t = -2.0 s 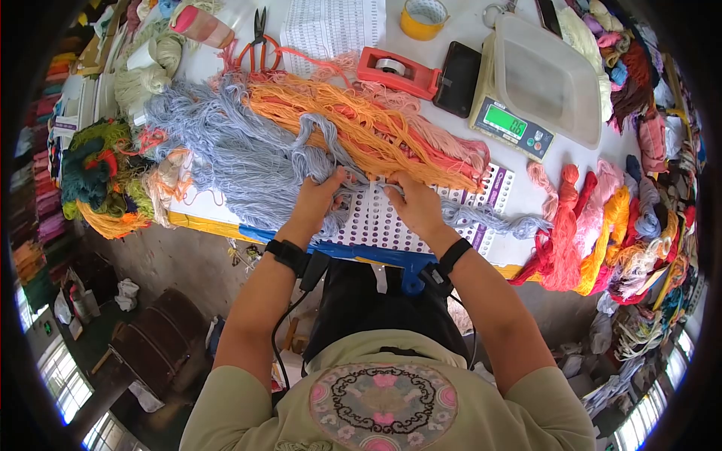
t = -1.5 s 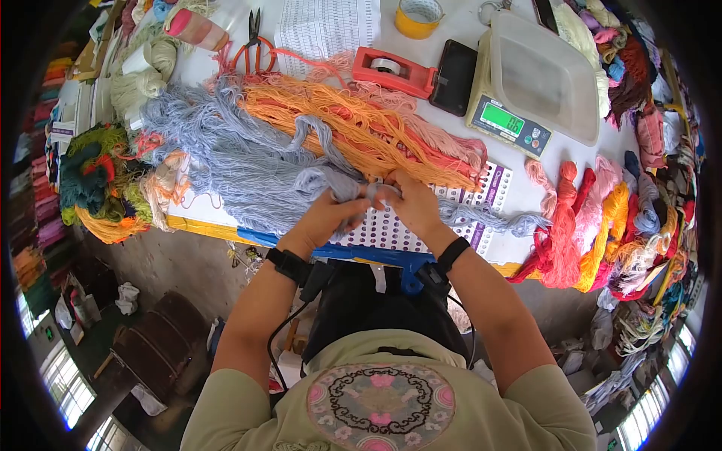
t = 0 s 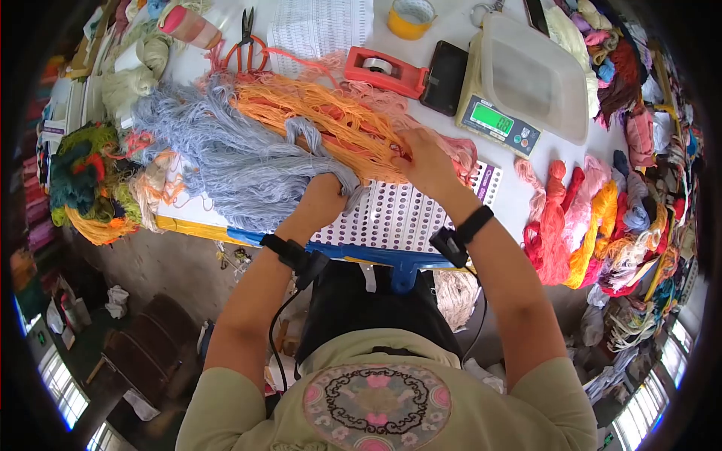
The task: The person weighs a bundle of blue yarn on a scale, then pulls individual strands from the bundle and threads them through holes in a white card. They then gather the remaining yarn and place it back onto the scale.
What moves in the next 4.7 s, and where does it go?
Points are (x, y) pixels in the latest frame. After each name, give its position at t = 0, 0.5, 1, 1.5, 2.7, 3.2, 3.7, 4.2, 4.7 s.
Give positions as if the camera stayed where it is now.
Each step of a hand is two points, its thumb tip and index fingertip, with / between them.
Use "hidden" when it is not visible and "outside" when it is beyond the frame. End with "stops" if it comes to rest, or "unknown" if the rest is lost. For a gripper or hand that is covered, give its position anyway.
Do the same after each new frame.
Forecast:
light blue yarn bundle: (269, 178) (269, 176) (272, 171) (275, 169) (276, 166) (274, 157) (268, 153) (268, 161) (254, 152)
left hand: (348, 192)/(342, 188) (347, 196)/(341, 190) (349, 188)/(344, 186) (349, 188)/(343, 189) (353, 182)/(347, 181) (350, 178)/(335, 175) (350, 175)/(343, 160) (350, 181)/(331, 173) (307, 142)/(317, 160)
right hand: (397, 158)/(400, 132) (398, 162)/(401, 138) (392, 165)/(395, 143) (392, 167)/(396, 150) (416, 158)/(412, 147) stops

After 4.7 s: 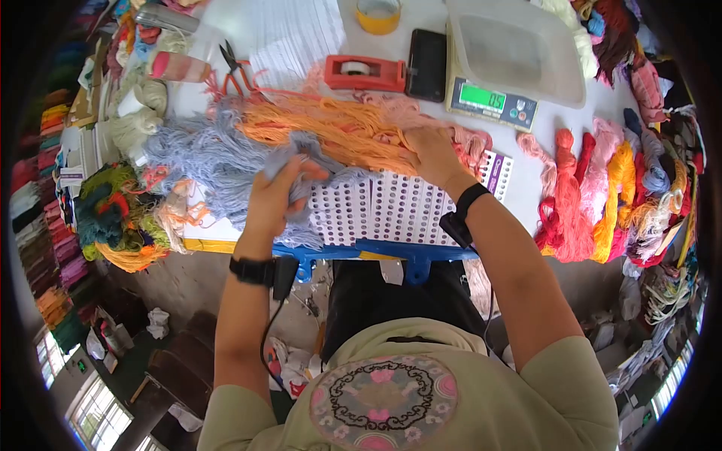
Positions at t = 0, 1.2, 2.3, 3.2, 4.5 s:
light blue yarn bundle: (248, 175) (146, 372) (261, 190) (289, 182) (272, 182)
left hand: (293, 157)/(307, 172) (136, 412)/(183, 424) (364, 177)/(369, 177) (389, 181)/(385, 182) (363, 176)/(359, 177)
right hand: (405, 153)/(404, 140) (219, 382)/(222, 360) (449, 178)/(451, 168) (400, 178)/(404, 174) (400, 186)/(405, 173)

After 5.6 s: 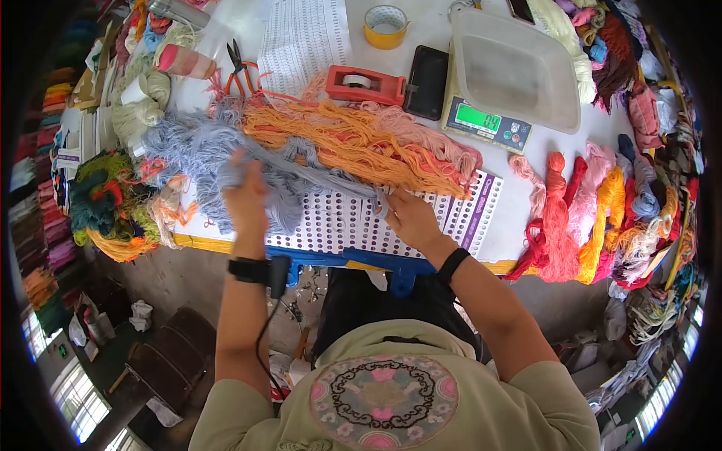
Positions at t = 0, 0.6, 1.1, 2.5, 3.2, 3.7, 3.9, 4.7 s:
light blue yarn bundle: (239, 169) (271, 180) (279, 183) (280, 178) (272, 173) (213, 206) (200, 230) (229, 209)
left hand: (261, 165)/(259, 156) (341, 202)/(338, 196) (375, 200)/(354, 196) (366, 198)/(353, 190) (344, 158)/(336, 163) (224, 199)/(289, 167) (216, 255)/(287, 210) (271, 192)/(291, 183)
right hand: (385, 214)/(387, 201) (386, 203)/(390, 202) (384, 203)/(388, 201) (391, 196)/(387, 186) (389, 192)/(386, 184) (365, 207)/(366, 197) (299, 259)/(299, 246) (523, 205)/(523, 198)

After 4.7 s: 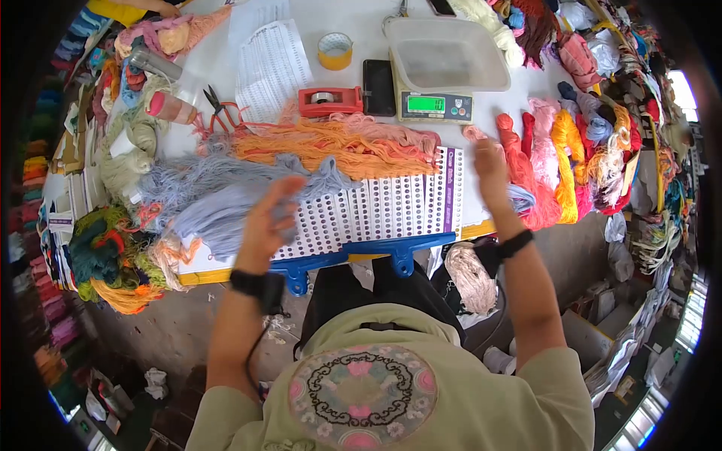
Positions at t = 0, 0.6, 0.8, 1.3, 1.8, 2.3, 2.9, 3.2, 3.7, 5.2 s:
light blue yarn bundle: (239, 209) (288, 194) (289, 192) (290, 193) (291, 193) (277, 188) (291, 198) (283, 190) (274, 185) (263, 185)
left hand: (274, 187)/(289, 179) (373, 183)/(370, 187) (371, 184)/(370, 186) (372, 186)/(369, 188) (372, 185)/(368, 191) (341, 173)/(341, 178) (378, 194)/(384, 183) (349, 181)/(351, 178) (333, 171)/(334, 171) (279, 178)/(318, 165)
right hand: (481, 155)/(479, 151) (383, 184)/(383, 180) (384, 184)/(385, 178) (384, 183)/(386, 177) (384, 191)/(384, 176) (383, 189)/(383, 176) (381, 187)/(380, 175) (379, 191)/(381, 178) (376, 190)/(383, 176) (378, 183)/(379, 176)

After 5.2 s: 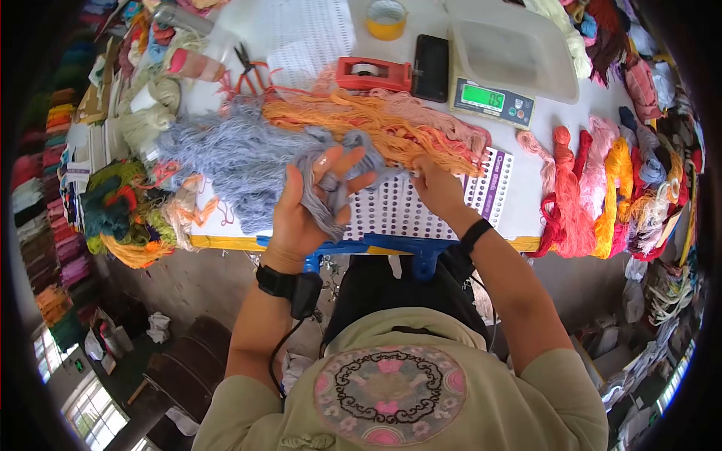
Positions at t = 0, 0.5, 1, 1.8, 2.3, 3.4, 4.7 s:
light blue yarn bundle: (276, 173) (209, 240) (227, 229) (317, 178) (329, 175) (312, 170) (308, 172)
left hand: (296, 166)/(347, 155) (210, 280)/(285, 230) (207, 233)/(256, 207) (416, 177)/(414, 181) (419, 180)/(415, 184) (379, 160)/(379, 173) (399, 158)/(388, 166)
right hand: (414, 176)/(417, 169) (303, 256)/(313, 246) (472, 224)/(457, 217) (432, 171)/(433, 170) (433, 180)/(436, 175) (430, 184)/(434, 173) (430, 181)/(431, 171)

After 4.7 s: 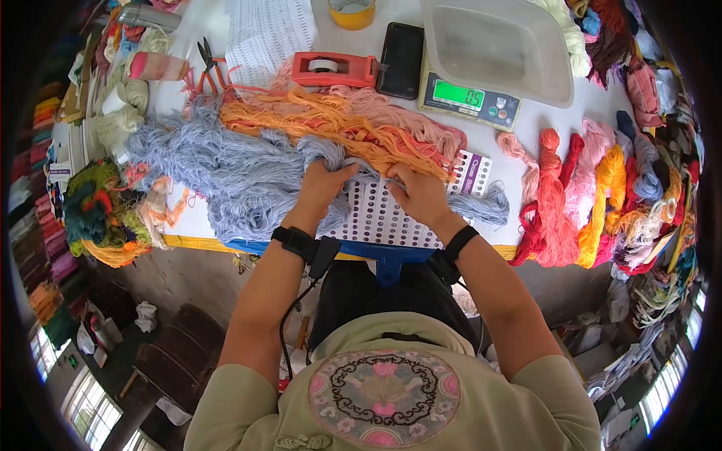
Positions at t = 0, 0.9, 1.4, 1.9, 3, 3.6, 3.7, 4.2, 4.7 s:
light blue yarn bundle: (262, 180) (263, 179) (272, 175) (269, 172) (177, 224) (144, 309) (144, 306) (184, 287) (172, 302)
left hand: (357, 164)/(346, 171) (322, 176)/(330, 171) (359, 180)/(354, 176) (342, 185)/(343, 176) (184, 214)/(227, 207) (188, 404)/(209, 318) (203, 382)/(209, 315) (269, 309)/(295, 301) (282, 335)/(295, 275)
right hand: (392, 187)/(395, 176) (387, 193)/(397, 176) (384, 199)/(396, 179) (397, 179)/(398, 176) (385, 203)/(390, 188) (224, 333)/(221, 312) (226, 336)/(225, 321) (307, 329)/(300, 313) (320, 372)/(306, 350)

